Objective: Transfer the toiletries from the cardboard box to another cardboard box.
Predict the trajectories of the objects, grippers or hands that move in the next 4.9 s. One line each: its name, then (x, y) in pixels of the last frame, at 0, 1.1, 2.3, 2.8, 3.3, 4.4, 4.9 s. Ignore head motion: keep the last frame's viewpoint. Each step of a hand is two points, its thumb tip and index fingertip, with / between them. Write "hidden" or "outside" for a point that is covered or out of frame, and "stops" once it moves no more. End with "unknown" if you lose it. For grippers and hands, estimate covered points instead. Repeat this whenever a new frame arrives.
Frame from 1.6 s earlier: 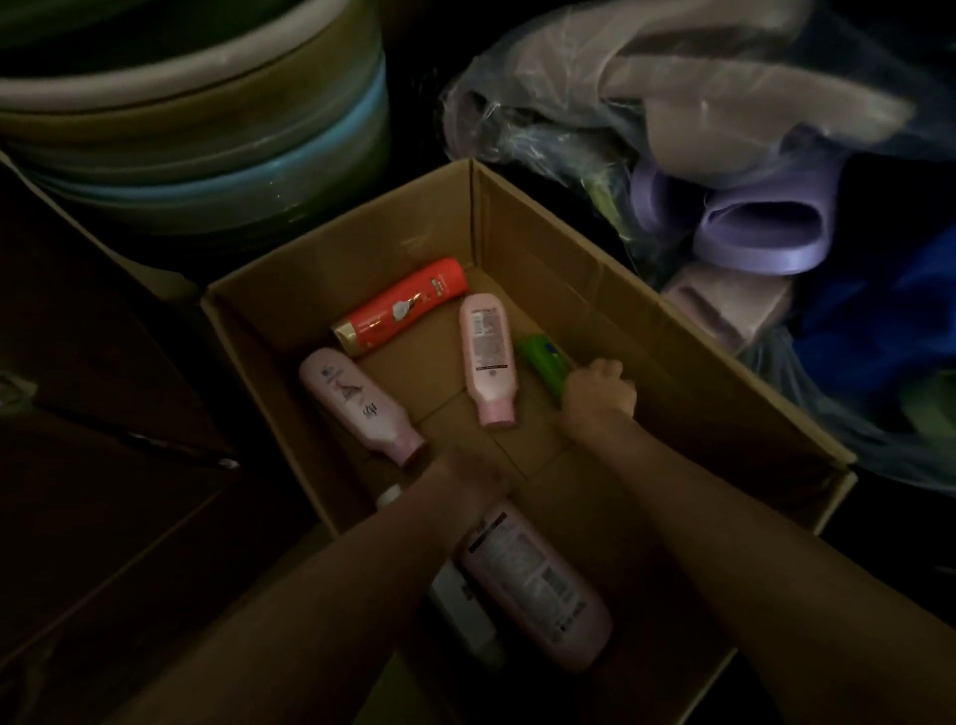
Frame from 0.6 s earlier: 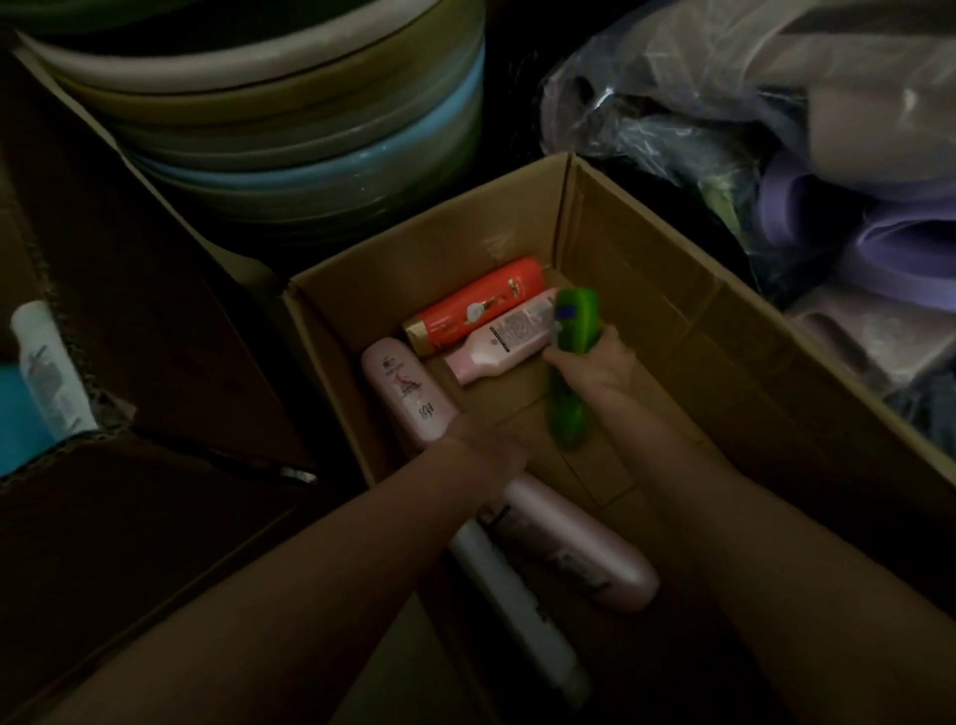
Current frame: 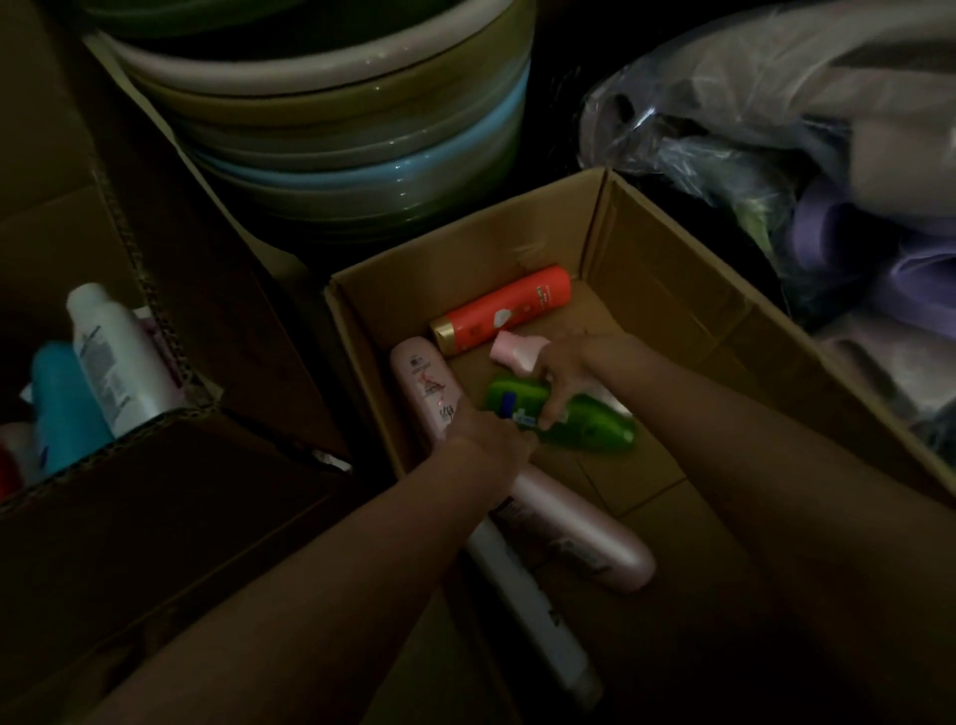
green shampoo bottle: (565, 417) outside (154, 292) stops
small pale pink bottle: (538, 360) hidden (210, 348) stops
large pale pink bottle: (572, 528) hidden (35, 445) stops
small pale pink bottle: (430, 389) (430, 389) (430, 389) (452, 384) (469, 381) (526, 360) (285, 302)
red-orange bottle with gold cap: (502, 309) (502, 309) (502, 309) (498, 310) (595, 395) (617, 432) outside
white Pantene bottle: (530, 610) (530, 610) (530, 610) (530, 610) (530, 610) (604, 521) hidden

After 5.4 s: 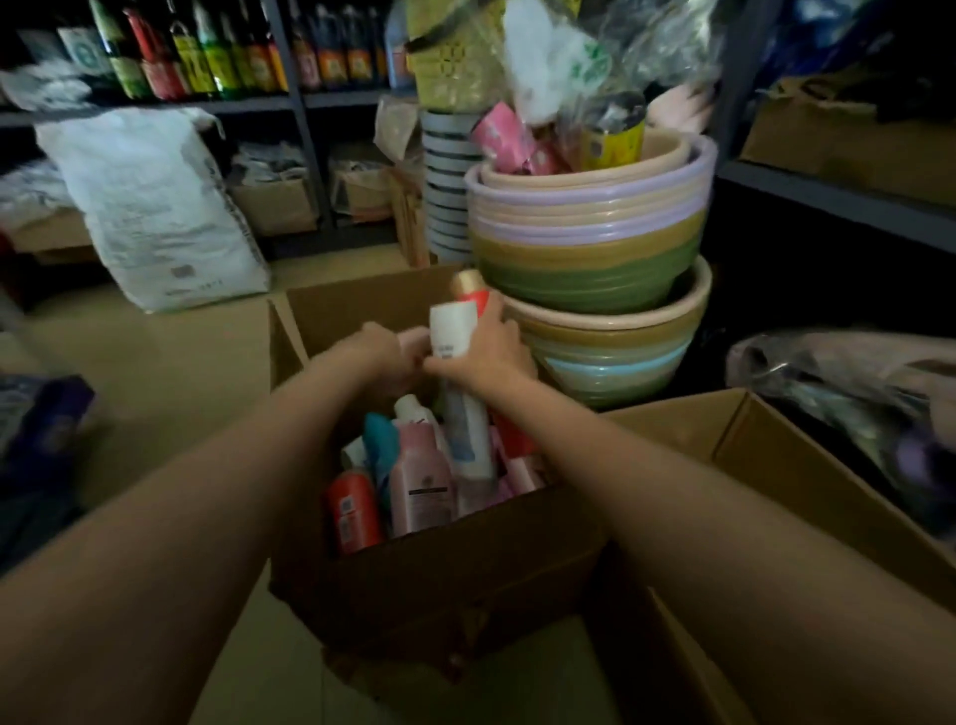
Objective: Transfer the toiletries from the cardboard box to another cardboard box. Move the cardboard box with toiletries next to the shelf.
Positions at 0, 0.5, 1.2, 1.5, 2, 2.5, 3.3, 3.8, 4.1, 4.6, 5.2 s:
small pale pink bottle: (414, 344) (358, 379) stops
red-orange bottle with gold cap: (481, 321) (464, 359) hidden hidden hidden hidden hidden hidden hidden hidden hidden
white Pantene bottle: (463, 392) (444, 393) hidden hidden hidden hidden hidden hidden hidden hidden hidden
cardboard box with open flaps: (433, 478) (418, 459) (435, 445) (434, 475) outside outside outside hidden hidden hidden hidden
left hand: (437, 373)/(406, 349) (317, 441)/(261, 384) (295, 517)/(286, 548) (277, 599)/(257, 644) unknown
right hand: (416, 360)/(493, 293) (450, 399)/(475, 406) (420, 563)/(412, 560) (464, 606)/(484, 633) outside outside unknown

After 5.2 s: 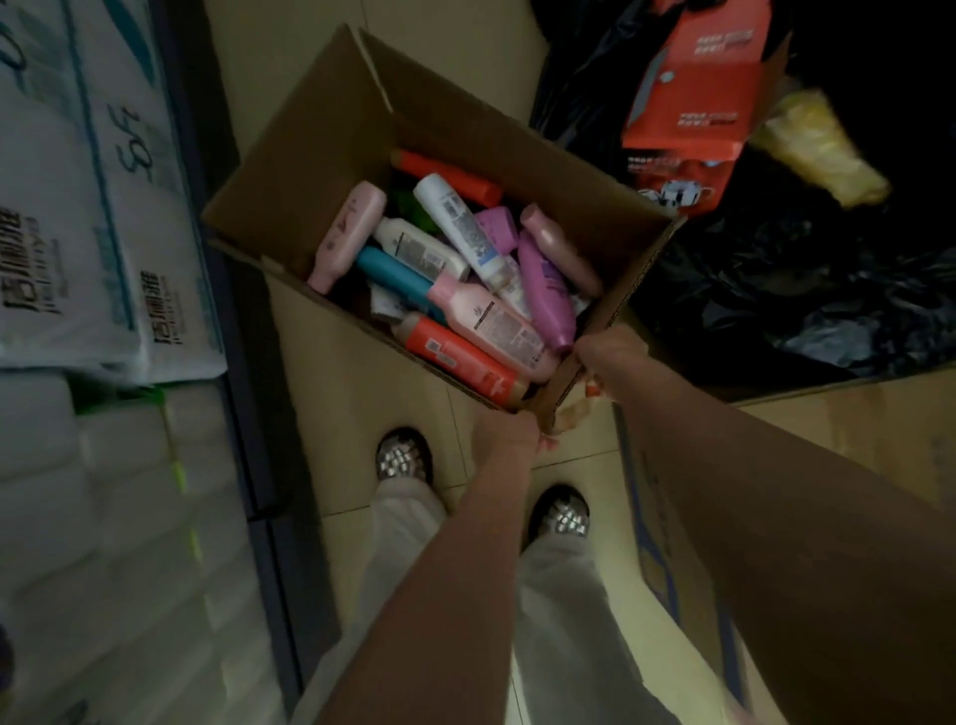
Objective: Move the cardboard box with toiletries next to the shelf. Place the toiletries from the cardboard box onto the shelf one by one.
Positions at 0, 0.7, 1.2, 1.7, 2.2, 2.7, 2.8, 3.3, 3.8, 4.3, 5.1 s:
cardboard box with open flaps: (445, 247) (452, 258) (476, 272) (459, 273) (461, 225) outside hidden outside outside outside outside
left hand: (525, 426)/(539, 430) (324, 165)/(295, 153) (382, 191)/(368, 208) (329, 208)/(319, 218) (249, 137)/(227, 141) unknown
right hand: (573, 344)/(580, 351) (530, 319)/(544, 334) (556, 326)/(581, 338) (579, 327)/(597, 344) (664, 309)/(703, 328) outside unknown

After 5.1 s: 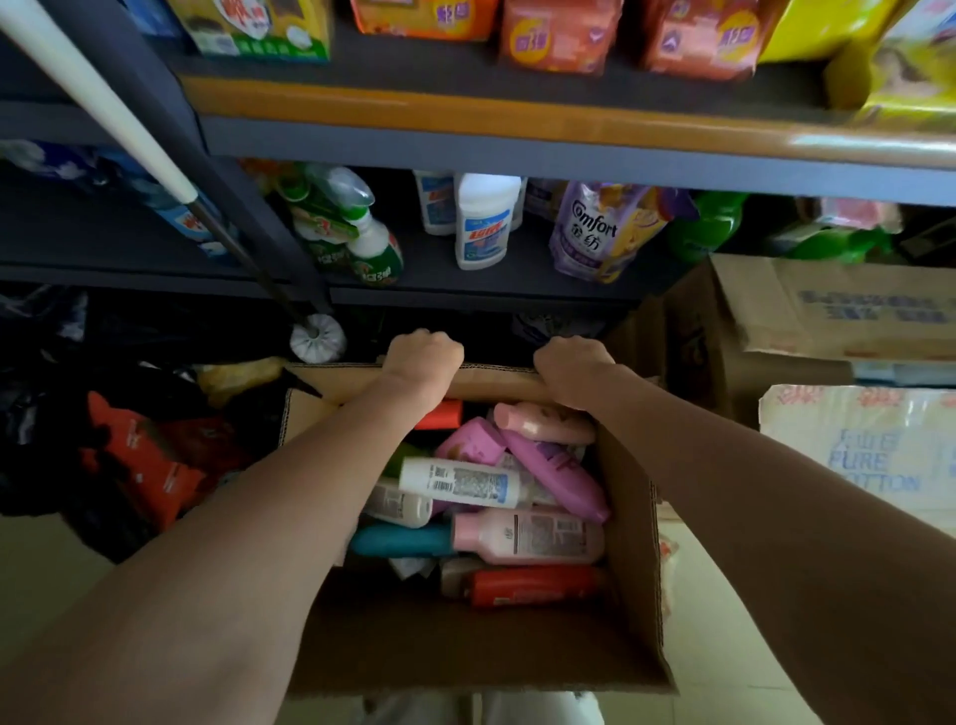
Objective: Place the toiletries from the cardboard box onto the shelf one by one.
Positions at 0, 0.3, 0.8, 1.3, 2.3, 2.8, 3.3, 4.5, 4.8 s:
small pale pink bottle: (544, 425) (544, 425) (544, 425) (544, 425) (516, 377) hidden hidden hidden hidden
white Pantene bottle: (466, 481) (466, 481) (450, 427) (487, 438) (438, 366) hidden hidden hidden hidden
cardboard box with open flaps: (475, 523) (478, 469) (476, 457) stops
left hand: (432, 363)/(438, 357) (440, 313)/(455, 299) (412, 422)/(419, 404) (467, 449)/(471, 405) (457, 412)/(445, 385) unknown
right hand: (551, 368)/(543, 363) (563, 329)/(558, 321) (475, 445)/(474, 410) (463, 439)/(480, 439) (507, 352)/(511, 334) unknown

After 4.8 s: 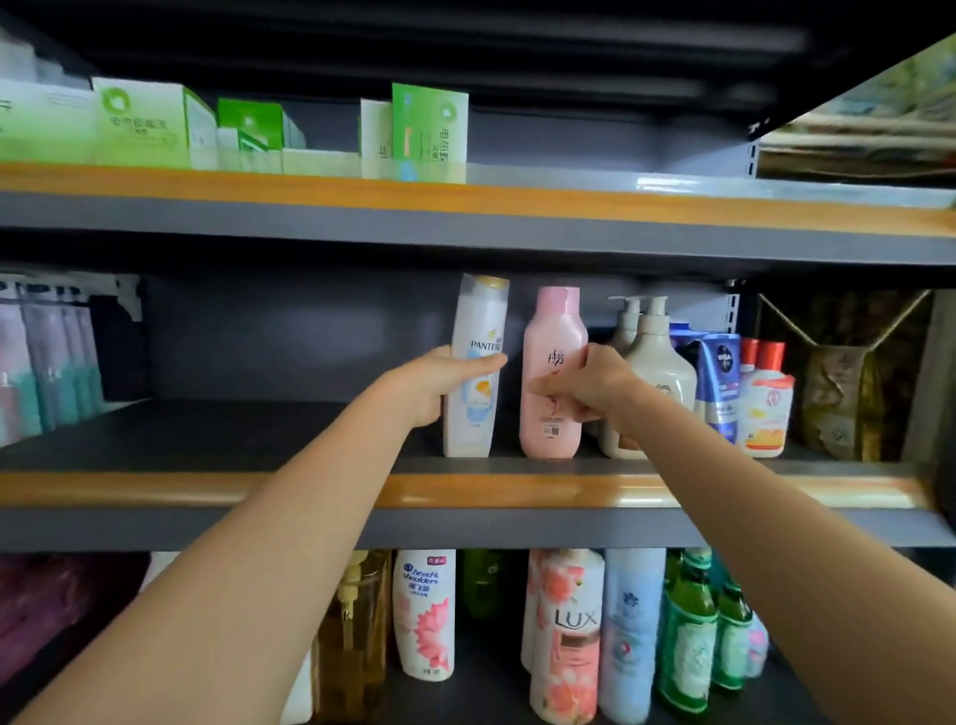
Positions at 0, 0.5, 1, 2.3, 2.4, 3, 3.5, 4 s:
white Pantene bottle: (476, 365) (486, 364) (496, 358) hidden hidden hidden hidden (493, 364)
left hand: (507, 362)/(499, 365) (494, 421)/(495, 394) (505, 413)/(502, 383) outside outside outside outside outside
right hand: (525, 387)/(553, 384) (517, 405)/(555, 386) (524, 406)/(557, 387) outside outside outside outside outside

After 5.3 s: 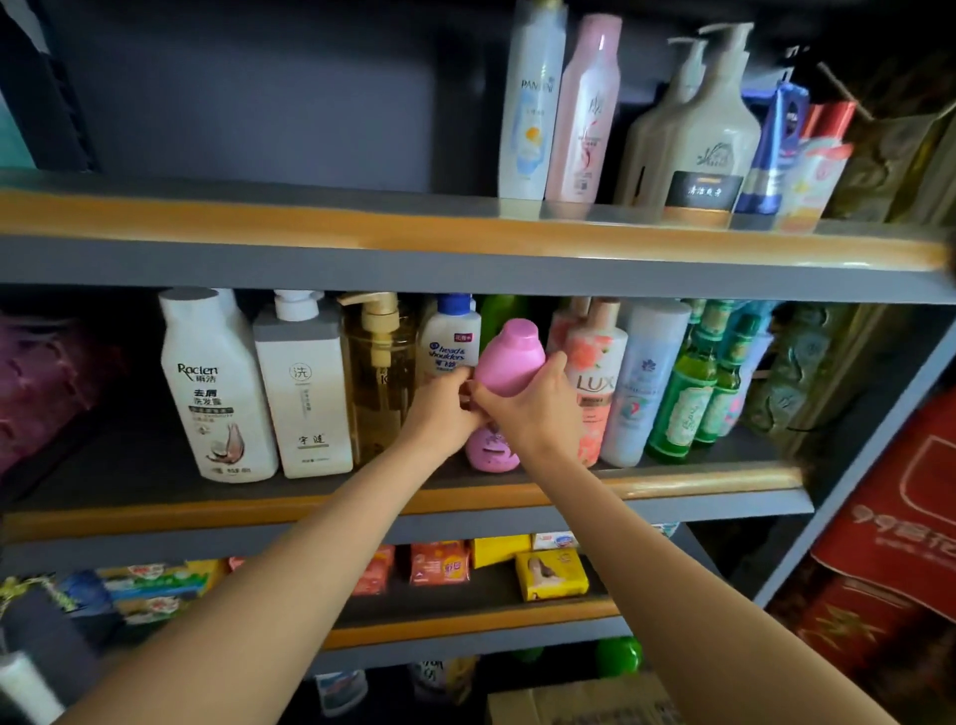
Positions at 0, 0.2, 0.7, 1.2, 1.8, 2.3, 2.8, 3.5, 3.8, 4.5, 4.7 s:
bright pink Rejoice bottle: (505, 392) (501, 381) (508, 372) (516, 357) (517, 334) stops
bright pink Rejoice bottle: outside outside outside outside outside outside outside outside (334, 489) (520, 375) (524, 384)
left hand: (493, 403)/(484, 372) (494, 389)/(482, 362) (484, 424)/(476, 428) (481, 425)/(497, 398) (434, 471)/(451, 436) outside outside outside/(233, 724) (275, 454)/(281, 459) (520, 373)/(498, 343) (516, 401)/(496, 379)
right hand: (466, 381)/(528, 365) (471, 362)/(528, 352) (501, 429)/(533, 408) (496, 436)/(509, 398) (494, 412)/(478, 394) outside outside outside/(316, 720) (399, 549)/(408, 434) (472, 422)/(543, 389) (490, 419)/(546, 398)

